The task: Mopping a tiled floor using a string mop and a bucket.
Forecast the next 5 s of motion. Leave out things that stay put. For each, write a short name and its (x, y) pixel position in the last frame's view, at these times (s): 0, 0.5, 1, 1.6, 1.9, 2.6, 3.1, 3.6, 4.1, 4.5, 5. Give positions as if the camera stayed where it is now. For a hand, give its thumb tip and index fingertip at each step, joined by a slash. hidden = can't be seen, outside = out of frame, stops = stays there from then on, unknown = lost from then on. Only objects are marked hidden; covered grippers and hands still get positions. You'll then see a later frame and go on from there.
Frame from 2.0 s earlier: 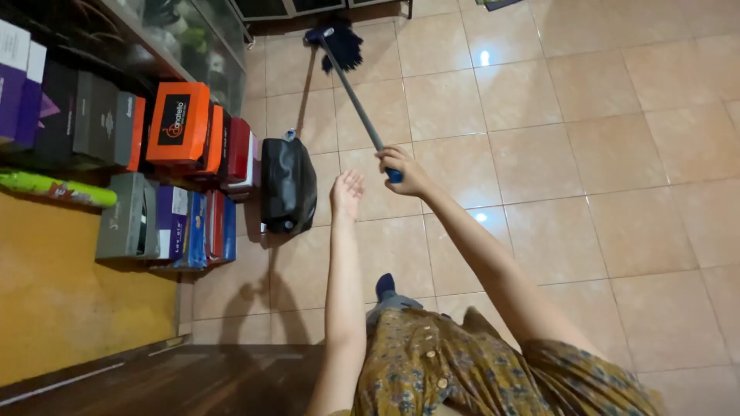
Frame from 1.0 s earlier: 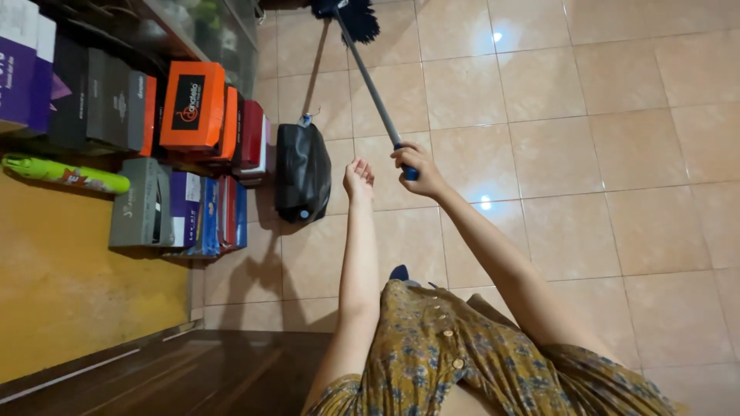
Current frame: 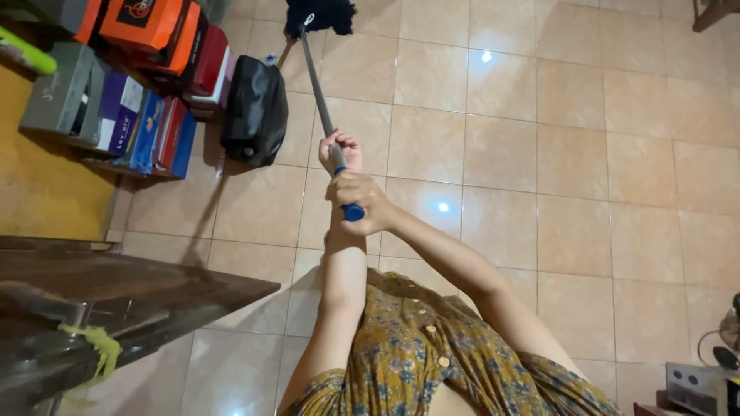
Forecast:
string mop with grey handle and dark blue head: (319, 97) (315, 89) (293, 70) (276, 103) (277, 110) (264, 95) (225, 95) (252, 98) (265, 100) (319, 114) (335, 121)
left hand: (331, 132)/(334, 127) (338, 137)/(353, 133) (293, 174)/(301, 171) (308, 133)/(309, 130) (307, 141)/(308, 136) (288, 174)/(295, 178) (275, 146)/(299, 145) (291, 161)/(300, 164) (317, 131)/(325, 134) (359, 140)/(354, 141) (356, 155)/(362, 166)
right hand: (342, 220)/(344, 208) (350, 176)/(354, 175) (328, 169)/(324, 161) (305, 224)/(308, 213) (310, 230)/(313, 219) (315, 190)/(307, 181) (283, 195)/(284, 188) (309, 183)/(311, 176) (333, 193)/(328, 187) (371, 213)/(370, 209) (338, 233)/(340, 231)

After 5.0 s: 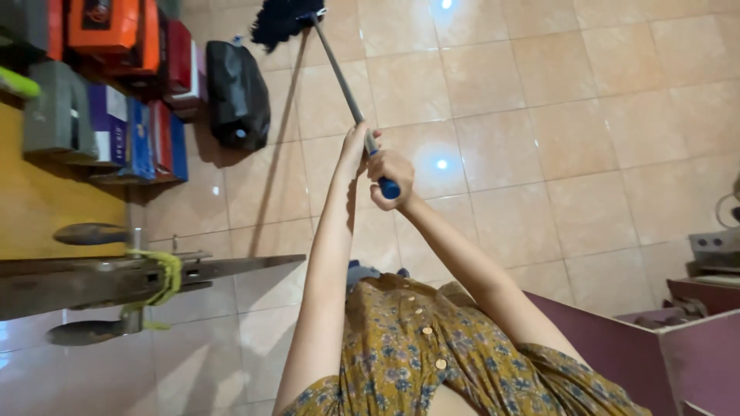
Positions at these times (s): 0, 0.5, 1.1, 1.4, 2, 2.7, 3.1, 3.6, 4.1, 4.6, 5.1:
string mop with grey handle and dark blue head: (341, 81) (340, 73) (352, 76) (356, 66) (373, 102) (432, 84) (413, 47) (411, 35) (414, 19) (416, 29) (459, 35)
left hand: (365, 117)/(372, 127) (338, 145)/(347, 149) (355, 142)/(364, 146) (347, 143)/(357, 144) (413, 134)/(409, 138) (416, 130)/(423, 132) (381, 125)/(387, 126) (389, 112)/(393, 117) (368, 125)/(378, 126) (378, 111)/(390, 111) (414, 115)/(423, 116)
right hand: (374, 183)/(377, 179) (376, 163)/(377, 160) (376, 156)/(379, 150) (393, 150)/(393, 144) (430, 217)/(430, 216) (433, 180)/(438, 176) (421, 132)/(423, 126) (413, 131)/(422, 131) (419, 106)/(418, 98) (424, 109)/(428, 102) (463, 114)/(466, 108)

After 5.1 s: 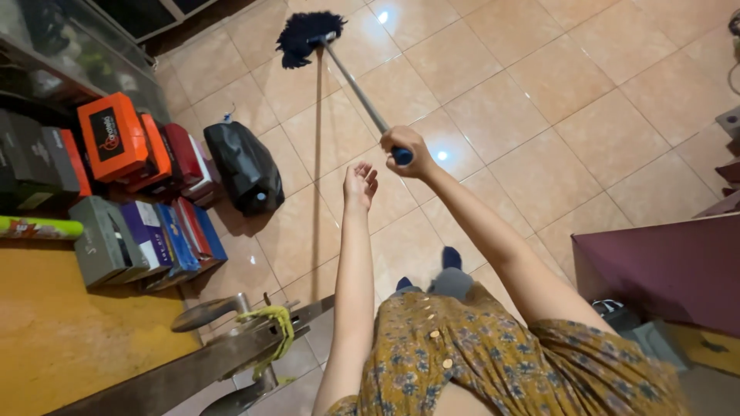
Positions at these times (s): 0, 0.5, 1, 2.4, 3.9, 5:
string mop with grey handle and dark blue head: (356, 89) (338, 109) (327, 116) (332, 20) (407, 107) outside
left hand: (355, 161)/(365, 158) (343, 170)/(350, 172) (365, 158)/(373, 157) (348, 100)/(352, 100) (428, 131)/(430, 136) (391, 50)/(402, 59)
right hand: (391, 155)/(392, 150) (377, 185)/(376, 178) (360, 207)/(361, 201) (368, 111)/(369, 107) (443, 214)/(446, 212) (406, 61)/(412, 56)

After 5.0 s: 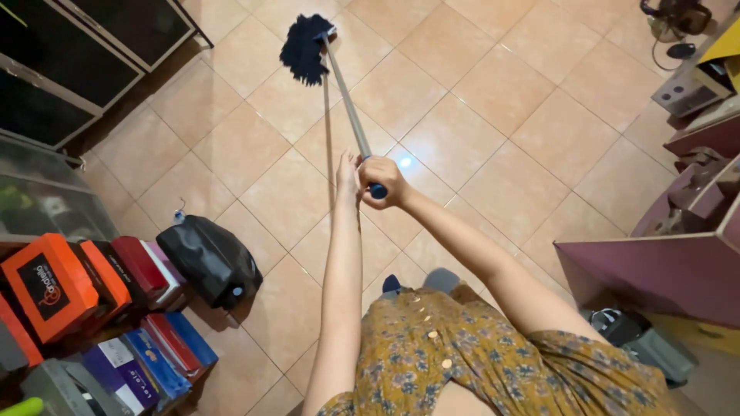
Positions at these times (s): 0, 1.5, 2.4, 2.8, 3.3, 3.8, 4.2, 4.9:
string mop with grey handle and dark blue head: (348, 102) (378, 63) (395, 84) (392, 74) (384, 109) (393, 104) (386, 26) outside
left hand: (344, 144)/(358, 145) (349, 162)/(355, 161) (369, 148)/(375, 147) (379, 160)/(387, 158) (418, 146)/(415, 152) (423, 155)/(418, 155) (388, 100)/(394, 104) (350, 50)/(358, 55)
right hand: (364, 190)/(368, 186) (396, 147)/(399, 139) (415, 171)/(422, 171) (421, 153)/(422, 147) (428, 221)/(434, 217) (425, 208)/(428, 206) (405, 124)/(405, 119) outside

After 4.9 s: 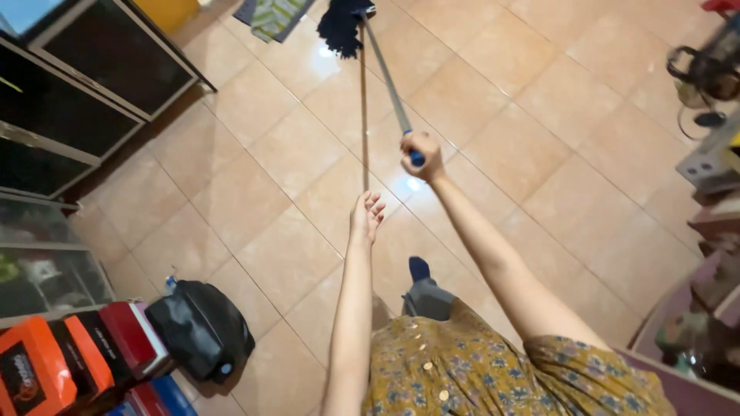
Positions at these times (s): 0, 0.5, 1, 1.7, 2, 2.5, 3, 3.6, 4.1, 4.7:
string mop with grey handle and dark blue head: (387, 79) (364, 65) (407, 101) (390, 71) (380, 112) (403, 143) (434, 105) outside outside (495, 16)
left hand: (366, 192)/(374, 192) (332, 169)/(344, 170) (390, 142)/(401, 144) (360, 158)/(371, 155) (382, 135)/(399, 142) (441, 177)/(429, 174) (449, 143)/(446, 147) (420, 84)/(425, 89) (431, 81)/(432, 79) (450, 100)/(452, 104)
right hand: (405, 154)/(406, 151) (392, 149)/(392, 141) (439, 206)/(446, 203) (402, 151)/(405, 144) (389, 219)/(393, 212) (404, 264)/(408, 261) (435, 215)/(440, 214) (480, 46)/(483, 40) (471, 61)/(475, 53) (492, 110)/(497, 108)

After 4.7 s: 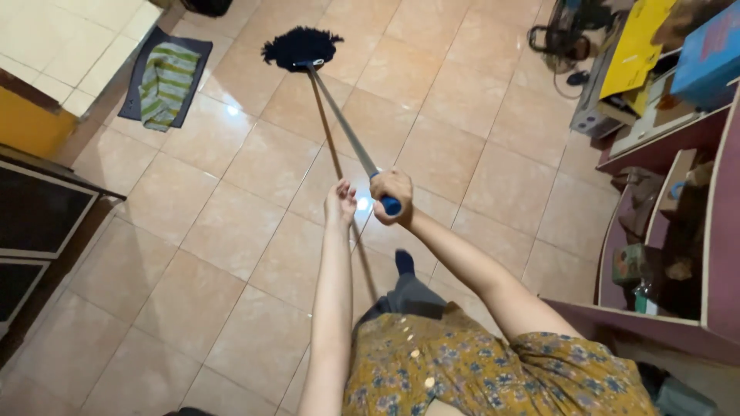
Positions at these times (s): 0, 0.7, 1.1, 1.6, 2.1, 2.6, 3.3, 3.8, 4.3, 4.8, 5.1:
string mop with grey handle and dark blue head: (342, 121) (341, 151) (400, 180) (378, 167) (329, 83) (307, 26) (286, 12) (286, 6) (300, 37) (350, 50) (361, 52)
left hand: (342, 177)/(346, 178) (369, 177)/(378, 182) (431, 201)/(435, 193) (410, 190)/(412, 186) (347, 134)/(361, 139) (318, 122)/(326, 124) (314, 113)/(320, 112) (280, 133)/(287, 134) (329, 94)/(334, 99) (387, 105)/(388, 104) (393, 111)/(394, 109)
right hand: (374, 203)/(377, 201) (389, 240)/(388, 235) (462, 290)/(464, 289) (426, 268)/(427, 266) (354, 156)/(356, 156) (334, 105)/(336, 100) (320, 88)/(320, 82) (320, 66)/(321, 60) (334, 126)/(333, 118) (371, 133)/(372, 128) (374, 139)/(377, 135)

